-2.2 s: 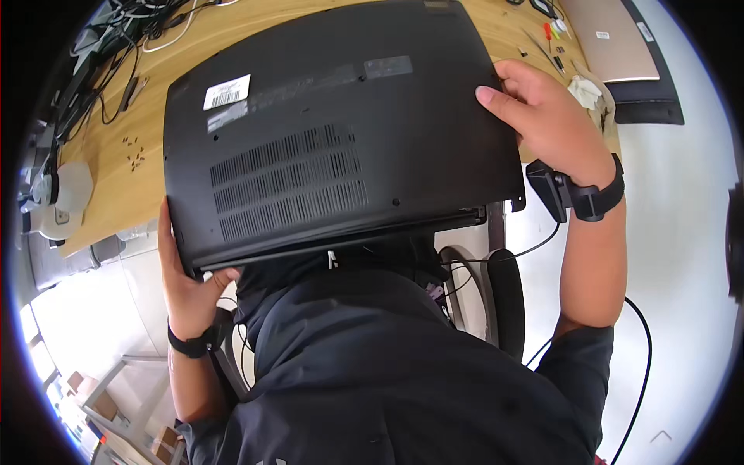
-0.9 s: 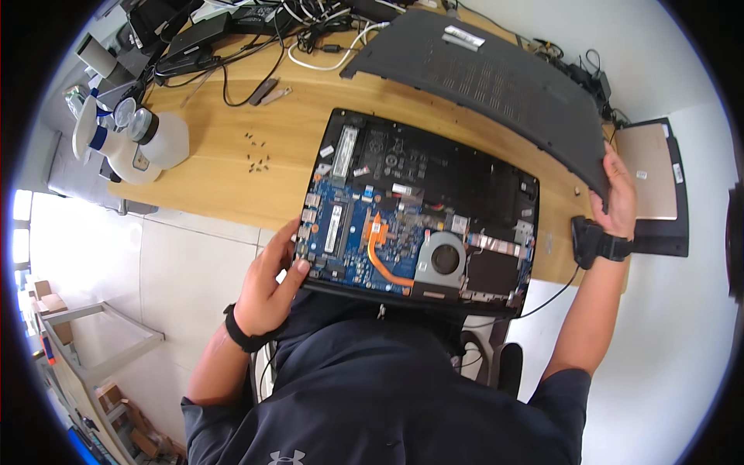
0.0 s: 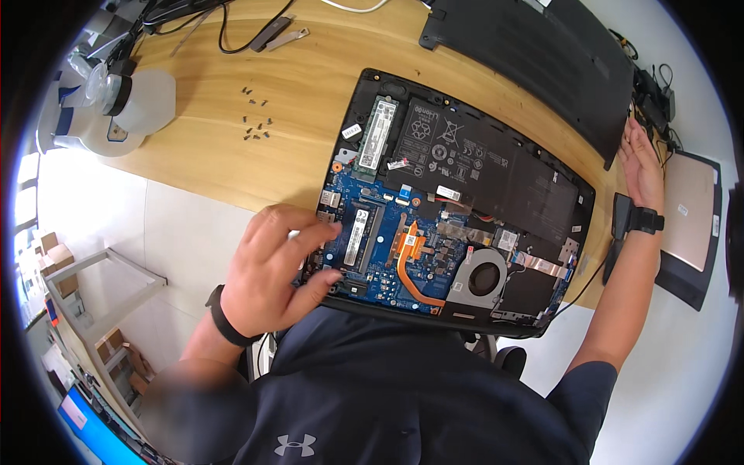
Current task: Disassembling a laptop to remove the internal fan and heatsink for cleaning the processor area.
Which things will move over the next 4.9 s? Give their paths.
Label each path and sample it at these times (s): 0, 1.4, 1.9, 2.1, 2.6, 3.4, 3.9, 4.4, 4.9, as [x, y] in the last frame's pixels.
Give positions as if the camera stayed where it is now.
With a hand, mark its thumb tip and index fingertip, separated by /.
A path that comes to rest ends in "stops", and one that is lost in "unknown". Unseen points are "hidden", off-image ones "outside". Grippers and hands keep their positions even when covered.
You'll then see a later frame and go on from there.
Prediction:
black laptop bottom cover: [541, 58] [600, 162] stops
black laptop with exposed motherboard: [448, 203] [465, 222] [459, 215] [462, 220] [457, 218] [456, 216] [467, 222] [474, 227] [484, 228]
left hand: [330, 268]/[332, 226] [384, 318]/[387, 242] [407, 345]/[420, 290] [423, 357]/[446, 316] [407, 352]/[424, 332] [437, 266]/[465, 254] [450, 253]/[463, 245] [452, 259]/[464, 244] [443, 251]/[462, 240]
right hand: [639, 133]/[627, 120] [540, 346]/[543, 340] [533, 337]/[542, 331] [526, 335]/[532, 332] [527, 332]/[532, 328] [537, 330]/[541, 325] [537, 329]/[542, 324] [534, 329]/[541, 324] [530, 329]/[536, 326]

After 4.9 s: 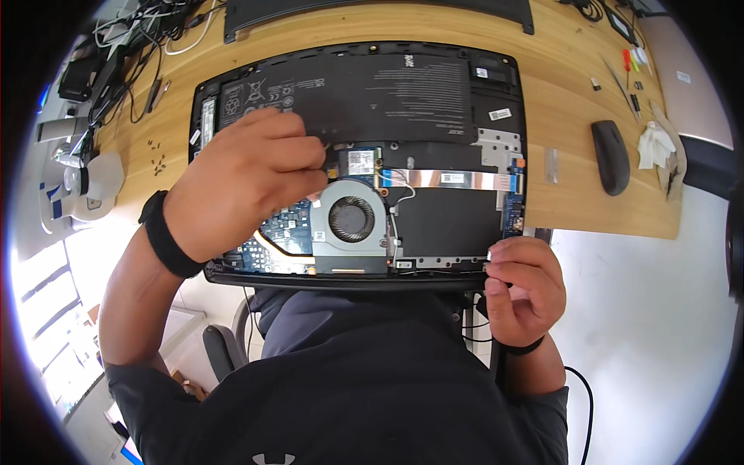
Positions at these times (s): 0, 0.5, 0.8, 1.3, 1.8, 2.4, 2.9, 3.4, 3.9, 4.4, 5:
black laptop bottom cover: [378, 6] [378, 6] [378, 6] [378, 6] [378, 6] [378, 6] [378, 6] outside outside outside outside
black laptop with exposed motherboard: [355, 160] [355, 165] [352, 168] [350, 167] [365, 160] [346, 154] [346, 154] [346, 154] [346, 154] [346, 154] [315, 165]
left hand: [295, 201]/[308, 182] [302, 194]/[310, 179] [300, 195]/[306, 182] [308, 192]/[312, 180] [307, 199]/[309, 187] [322, 198]/[322, 183] [325, 191]/[326, 172] [285, 200]/[279, 183] [229, 216]/[222, 192] [211, 226]/[198, 195] [269, 292]/[208, 198]
right hand: [489, 275]/[493, 269] [497, 273]/[501, 266] [494, 273]/[500, 265] [496, 273]/[502, 264] [490, 273]/[494, 267] [716, 232]/[711, 207] outside outside/[528, 2] unknown

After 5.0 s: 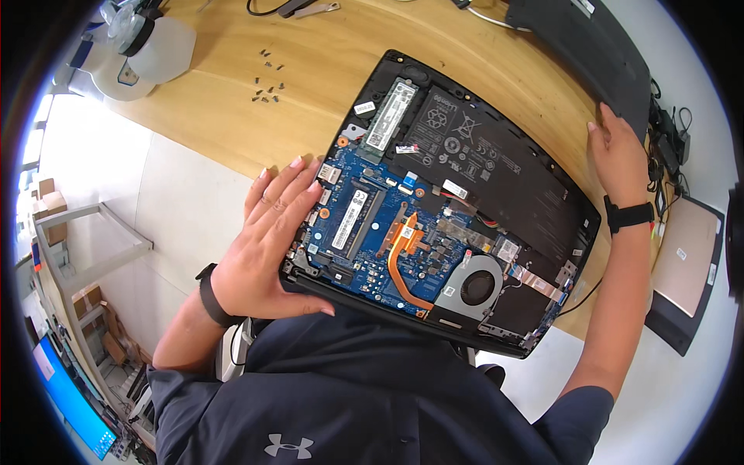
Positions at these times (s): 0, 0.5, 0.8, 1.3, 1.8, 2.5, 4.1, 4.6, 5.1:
black laptop bottom cover: [591, 49] [590, 43] [629, 141] stops
black laptop with exposed motherboard: [448, 215] [444, 208] [444, 206] [445, 212] [442, 215] [470, 243] stops
copper-colored precision screwdriver: hidden hidden hidden hidden [604, 119] [565, 313] [480, 279] [484, 275] hidden
left hand: [335, 306]/[322, 179] [338, 302]/[320, 180] [337, 308]/[318, 189] [340, 314]/[318, 199] [341, 311]/[334, 210] [322, 279]/[332, 224] [477, 265]/[491, 250] [481, 263]/[479, 256] [451, 249]/[487, 237]
right hand: [595, 125]/[601, 108] [601, 109]/[604, 87] [606, 111]/[606, 88] [608, 116]/[609, 91] [615, 125]/[612, 115] [573, 322]/[578, 311] [494, 280]/[486, 274] [513, 281]/[490, 270] [504, 280]/[507, 283]

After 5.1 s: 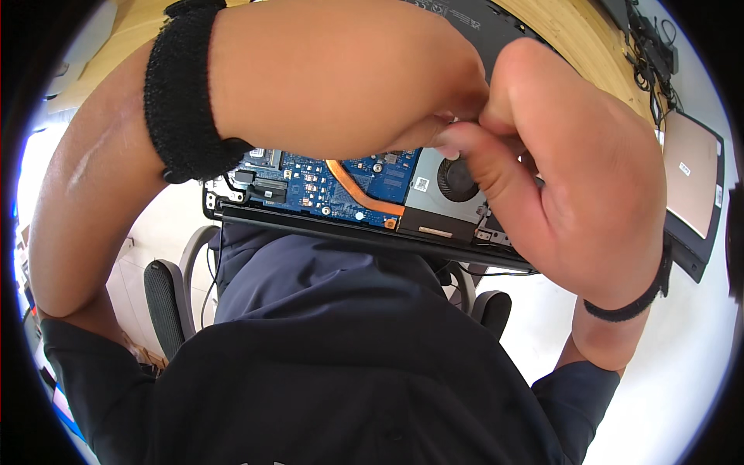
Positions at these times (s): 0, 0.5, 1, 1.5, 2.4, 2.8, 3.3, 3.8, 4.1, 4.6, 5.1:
black laptop with exposed motherboard: [395, 157] [395, 157] [395, 157] [395, 157] [422, 98] [428, 99] [442, 116] outside outside outside outside
copper-colored precision screwdriver: hidden hidden hidden hidden [575, 279] [586, 293] hidden hidden hidden hidden hidden
left hand: [410, 114]/[458, 93] [464, 146]/[462, 127] [447, 145]/[445, 127] [457, 160]/[444, 143] [271, 200]/[224, 97] [272, 173]/[228, 76] [270, 212]/[204, 82] unknown
right hand: [495, 138]/[499, 131] [479, 136]/[474, 91] [493, 157]/[489, 92] [495, 152]/[489, 121] [582, 284]/[589, 281] [601, 285]/[616, 265] [541, 239]/[574, 219] [700, 185]/[673, 179] [698, 134]/[670, 152] [709, 129]/[681, 140] unknown

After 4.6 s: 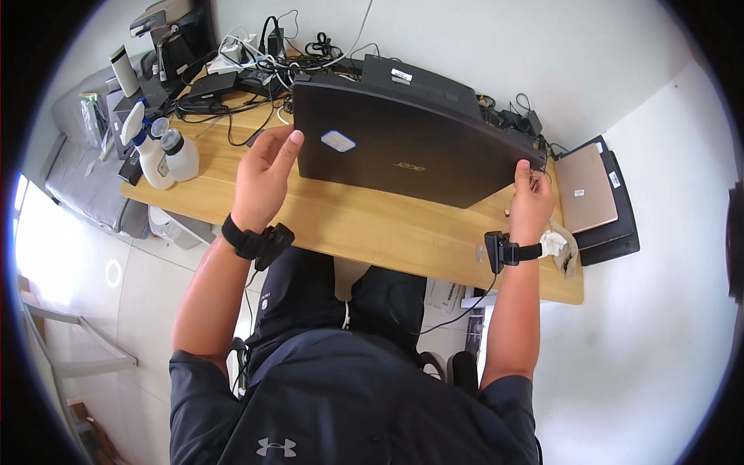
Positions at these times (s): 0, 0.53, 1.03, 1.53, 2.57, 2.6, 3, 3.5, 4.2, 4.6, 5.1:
black laptop with exposed motherboard: [407, 145] [411, 136] [412, 148] [405, 185] [361, 281] [360, 279] [359, 259] [359, 240] [355, 230] stops
copper-colored precision screwdriver: hidden hidden hidden hidden hidden hidden hidden hidden [509, 307] [394, 222] [375, 221]
left hand: [298, 134]/[297, 130] [312, 102]/[303, 121] [315, 89]/[296, 121] [279, 115]/[284, 127] [214, 302]/[222, 273] [217, 311]/[223, 281] [249, 304]/[250, 278] [256, 284]/[255, 263] [261, 293]/[262, 278] [332, 229]/[339, 222] [361, 234]/[364, 226]
right hand: [521, 159]/[520, 181] [520, 148]/[517, 170] [522, 162]/[524, 185] [525, 201]/[530, 227] [486, 339]/[488, 326] [478, 344]/[482, 328] [450, 329]/[451, 319] [438, 313]/[444, 306] [524, 315]/[518, 303] [406, 219]/[404, 198] [385, 221]/[378, 210]

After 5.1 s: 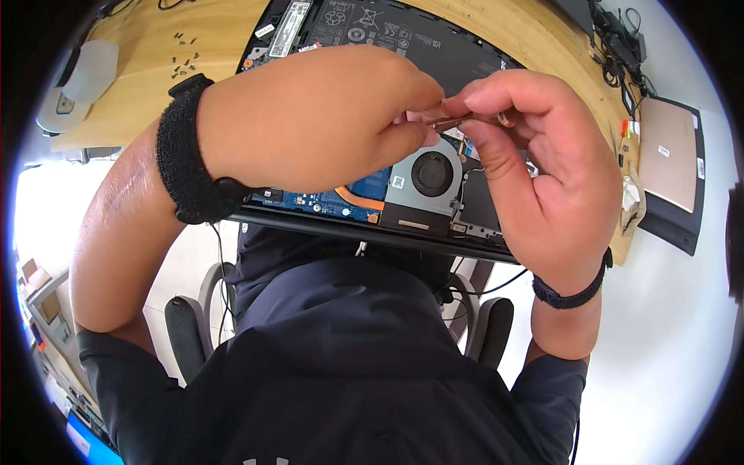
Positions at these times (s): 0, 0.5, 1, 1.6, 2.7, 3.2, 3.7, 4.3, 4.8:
copper-colored precision screwdriver: [465, 119] [487, 126] hidden hidden [410, 125] [435, 131] [426, 134] [499, 212] [495, 218]
left hand: [421, 132]/[424, 113] [399, 130]/[418, 112] [426, 162]/[423, 139] [409, 165]/[439, 133] [406, 99]/[423, 82] [393, 130]/[397, 128] [418, 135]/[408, 132] [412, 135]/[416, 122] [406, 140]/[416, 127]
right hand: [483, 123]/[478, 99] [459, 119]/[473, 117] [446, 118]/[449, 122] [442, 129]/[457, 131] [429, 124]/[435, 104] [409, 137]/[403, 119] [476, 147]/[452, 139] [526, 226]/[523, 225] [517, 236]/[516, 231]

